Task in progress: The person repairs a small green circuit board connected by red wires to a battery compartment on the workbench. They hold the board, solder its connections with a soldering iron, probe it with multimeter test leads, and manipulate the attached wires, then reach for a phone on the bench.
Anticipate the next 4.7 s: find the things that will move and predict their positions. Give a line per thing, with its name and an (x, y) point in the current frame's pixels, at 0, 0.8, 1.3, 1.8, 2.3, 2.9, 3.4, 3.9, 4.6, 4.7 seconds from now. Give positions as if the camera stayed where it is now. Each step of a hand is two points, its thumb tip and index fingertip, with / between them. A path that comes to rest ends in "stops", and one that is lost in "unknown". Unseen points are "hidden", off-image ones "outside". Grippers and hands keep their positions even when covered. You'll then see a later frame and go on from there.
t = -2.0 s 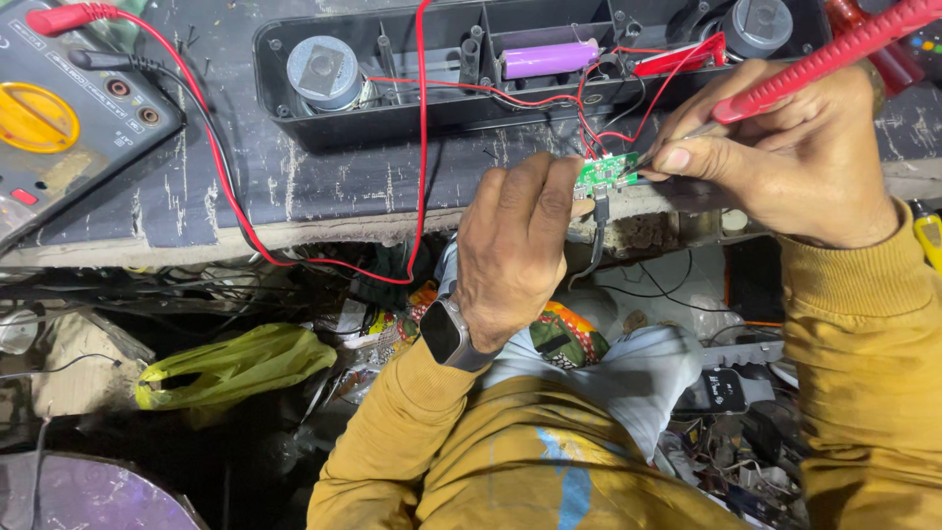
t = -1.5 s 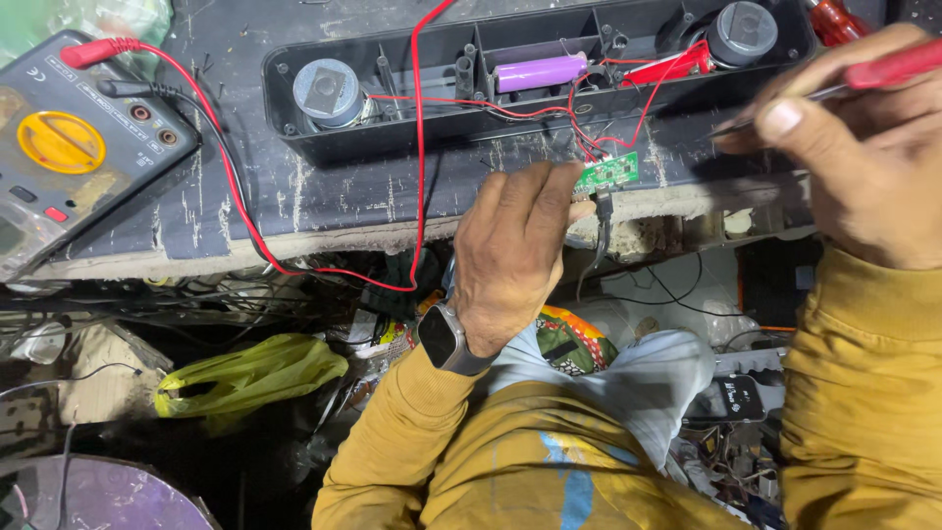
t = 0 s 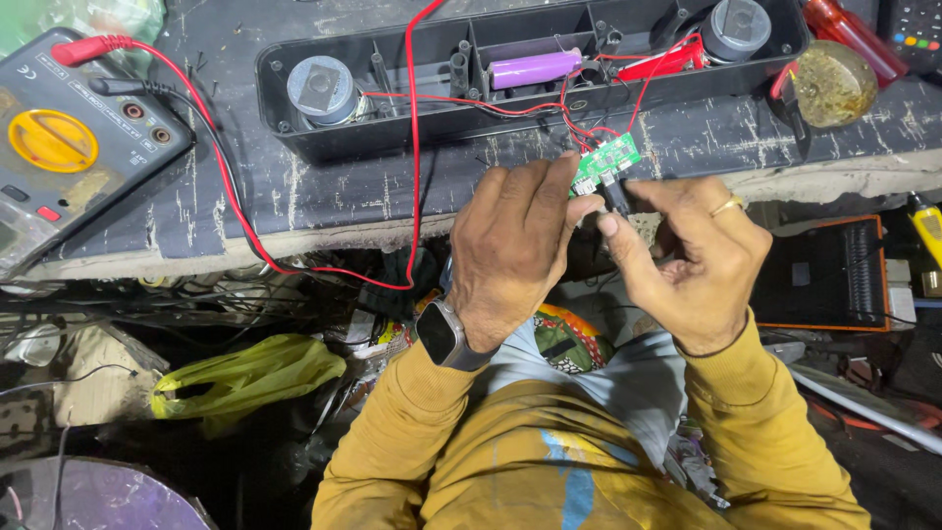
small green circuit board: (605, 162) (603, 161) (601, 160) (605, 158) (600, 165) (604, 168) (568, 168) (566, 173) stops
red-handled craft knife: (784, 85) (784, 85) (784, 85) (784, 85) (784, 85) (784, 85) (784, 85) (774, 85) (795, 81) (802, 73)
black USB cable: (615, 199) (611, 198) (609, 195) (610, 195) (603, 200) (627, 199) (566, 236) (541, 212) (553, 216) (554, 215)
left hand: (592, 201)/(572, 151) (591, 197)/(571, 153) (590, 198)/(571, 153) (589, 197)/(570, 149) (581, 198)/(569, 154) (593, 207)/(555, 148) (560, 192)/(539, 135) (518, 178)/(534, 126) (537, 191)/(552, 140) (532, 197)/(546, 150)
right hand: (617, 221)/(640, 192) (633, 184)/(652, 174) (626, 163)/(638, 157) (625, 216)/(642, 182) (612, 223)/(624, 193) (634, 221)/(670, 222) (569, 273)/(599, 240) (800, 77)/(828, 34) (783, 38)/(767, 49) (787, 32)/(769, 47)

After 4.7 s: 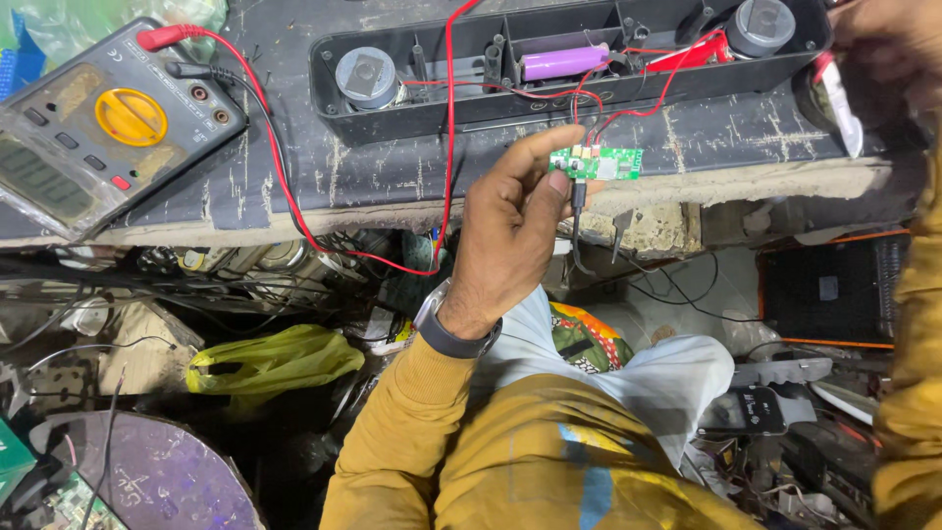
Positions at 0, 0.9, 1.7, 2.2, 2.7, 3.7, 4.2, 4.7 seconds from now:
red-handled craft knife: (829, 74) (853, 123) (690, 266) (681, 265) (690, 265) stops
left hand: (558, 183)/(573, 138) (564, 182)/(578, 138) (579, 191)/(579, 141) stops
right hand: (813, 33)/(796, 48) (771, 119)/(785, 124) (624, 191)/(643, 195) (617, 194)/(636, 197) (622, 199)/(640, 203) (624, 209)/(642, 205) (624, 204)/(645, 203) (624, 214)/(641, 207)

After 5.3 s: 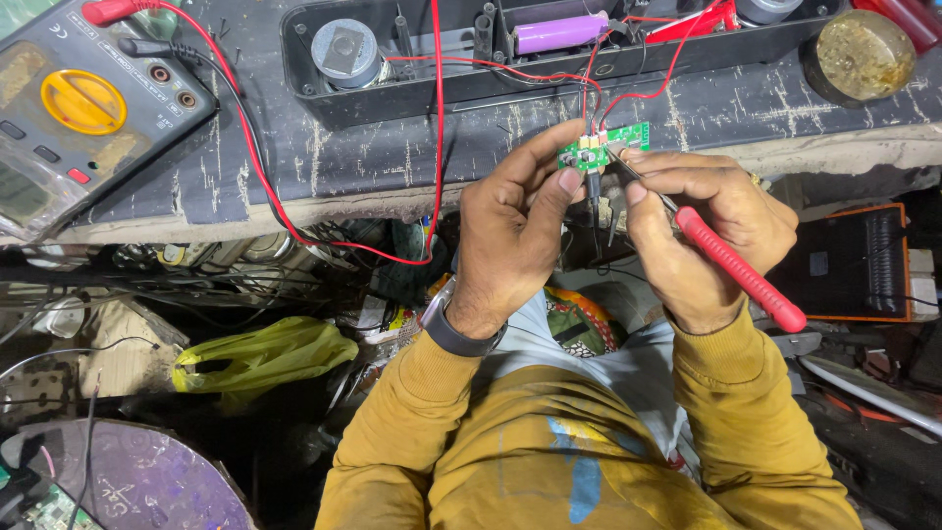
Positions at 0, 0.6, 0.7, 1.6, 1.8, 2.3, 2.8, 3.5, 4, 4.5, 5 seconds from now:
small green circuit board: (605, 147) (607, 148) (606, 149) (603, 149) (606, 150) (634, 113) (628, 112) (627, 115) (620, 120) (617, 125) (614, 129)
red-handled craft knife: (712, 247) (714, 249) (712, 249) (707, 248) (773, 203) (843, 28) (835, 15) (830, 28) (821, 32) (812, 43) (807, 48)
black USB cable: (593, 188) (596, 189) (593, 190) (593, 191) (595, 195) (656, 155) (652, 140) (646, 143) (635, 150) (615, 157) (607, 159)
left hand: (573, 173)/(579, 124) (575, 175)/(578, 125) (573, 175)/(579, 127) (574, 176)/(578, 125) (582, 178)/(582, 112) (611, 92)/(617, 78) (609, 87)/(620, 79) (602, 86)/(617, 78) (594, 90)/(610, 82) (583, 103)/(600, 87) (578, 109)/(596, 91)
right hand: (636, 178)/(652, 177) (635, 180)/(653, 177) (634, 182)/(651, 179) (628, 188)/(645, 178) (657, 170)/(669, 159) (698, 76)/(706, 84) (703, 68)/(702, 65) (698, 80)/(695, 72) (690, 81)/(689, 77) (678, 96)/(673, 91) (675, 102)/(672, 94)

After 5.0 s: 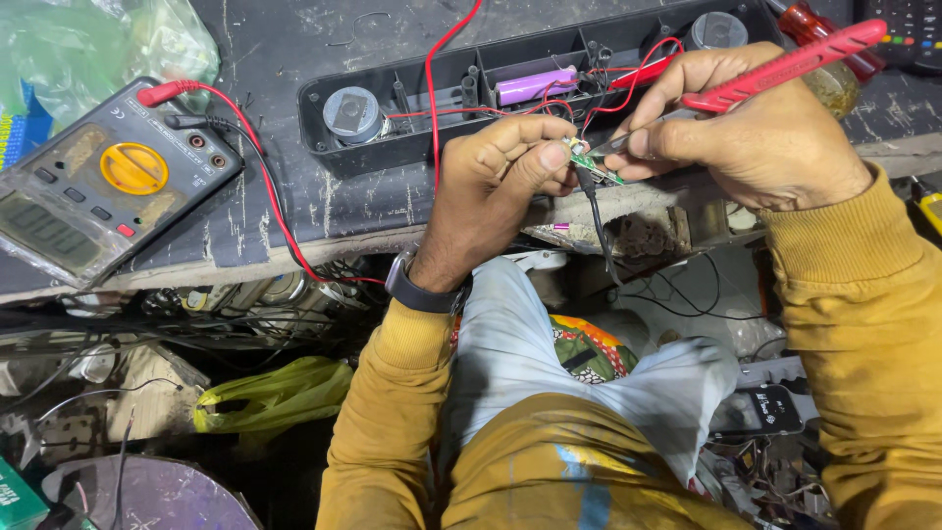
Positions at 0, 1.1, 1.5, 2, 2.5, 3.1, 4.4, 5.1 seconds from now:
red-handled craft knife: (751, 84) (760, 95) (757, 99) (757, 102) (752, 99) (758, 80) (750, 79) (741, 78)
left hand: (557, 147)/(573, 130) (555, 155)/(571, 129) (555, 157)/(571, 134) (553, 160)/(571, 134) (555, 154)/(571, 132) (569, 134)/(585, 118) stops
right hand: (644, 135)/(641, 129) (647, 141)/(641, 133) (642, 144)/(641, 140) (642, 146)/(643, 143) (641, 145)/(643, 142) (659, 127)/(657, 119) (657, 124)/(658, 122) (649, 123)/(648, 113)

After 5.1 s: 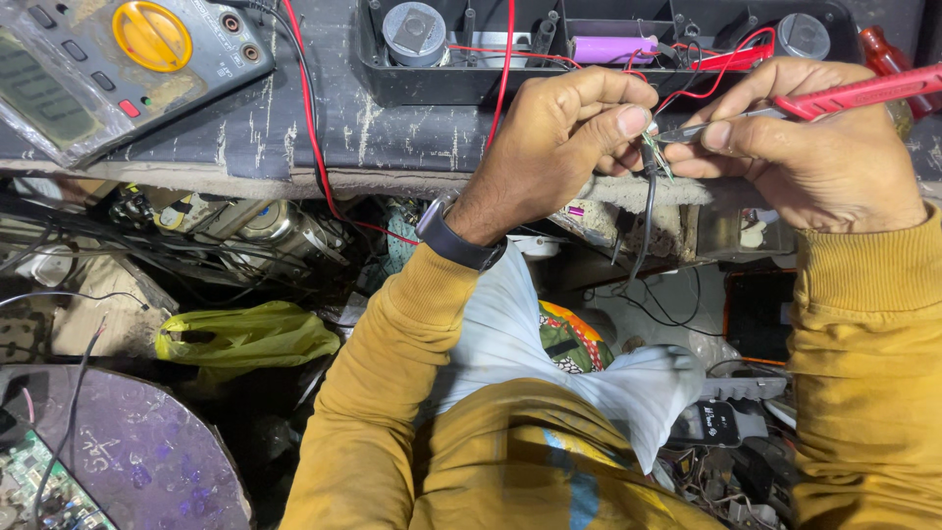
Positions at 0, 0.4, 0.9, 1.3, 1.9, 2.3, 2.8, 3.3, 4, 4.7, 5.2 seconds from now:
small green circuit board: (653, 149) (653, 145) (653, 145) (655, 142) (631, 149) (634, 148) (605, 158) (601, 162) (605, 161) (604, 159) (639, 131)
red-handled craft knife: (824, 102) (837, 104) (904, 123) (814, 127) (827, 107) stops
yellow soldering iron: hidden hidden hidden hidden (932, 277) outside outside outside outside outside outside
black USB cable: (651, 168) (644, 169) (631, 174) (630, 172) (611, 179) (620, 174) (594, 182) (592, 186) (595, 185) (594, 182) (628, 158)
left hand: (638, 113)/(653, 100) (630, 114)/(645, 102) (621, 139)/(638, 115) (616, 142)/(634, 118) (592, 151)/(600, 120) (597, 152)/(602, 124) (568, 160)/(572, 140) (565, 166)/(568, 147) (570, 163)/(571, 144) (570, 161)/(570, 143) (603, 145)/(611, 110)
right hand: (720, 127)/(723, 116) (723, 128)/(728, 115) (856, 177)/(902, 130) (808, 148)/(833, 114) outside outside outside outside outside outside outside

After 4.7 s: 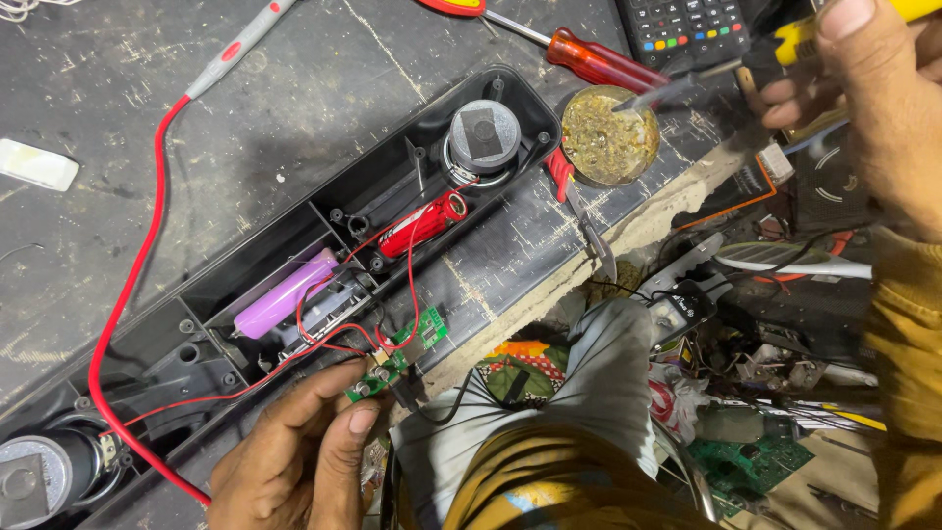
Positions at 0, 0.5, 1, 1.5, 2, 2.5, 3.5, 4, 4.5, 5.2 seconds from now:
yellow soldering iron: (798, 41) (905, 24) (687, 126) (634, 224) (604, 249) (597, 250) (591, 337) (643, 308) hidden hidden
black USB cable: (403, 393) (409, 386) (405, 378) (403, 389) (407, 393) (406, 396) (406, 395) (409, 390) (406, 401) (434, 401)
left hand: (361, 401)/(350, 370) (374, 393)/(355, 351) (365, 366)/(363, 325) (370, 375)/(361, 336) (371, 381)/(360, 338) (374, 383)/(362, 340) (374, 385)/(362, 341) (373, 381)/(366, 336) (376, 399)/(368, 352) (391, 397)/(384, 365)
right hand: (847, 16)/(795, 57) (920, 30)/(857, 55) (740, 164)/(706, 157) (709, 244)/(663, 224) (662, 265)/(638, 225) (651, 268)/(626, 229) (605, 363)/(615, 320) (701, 346)/(641, 300) unknown

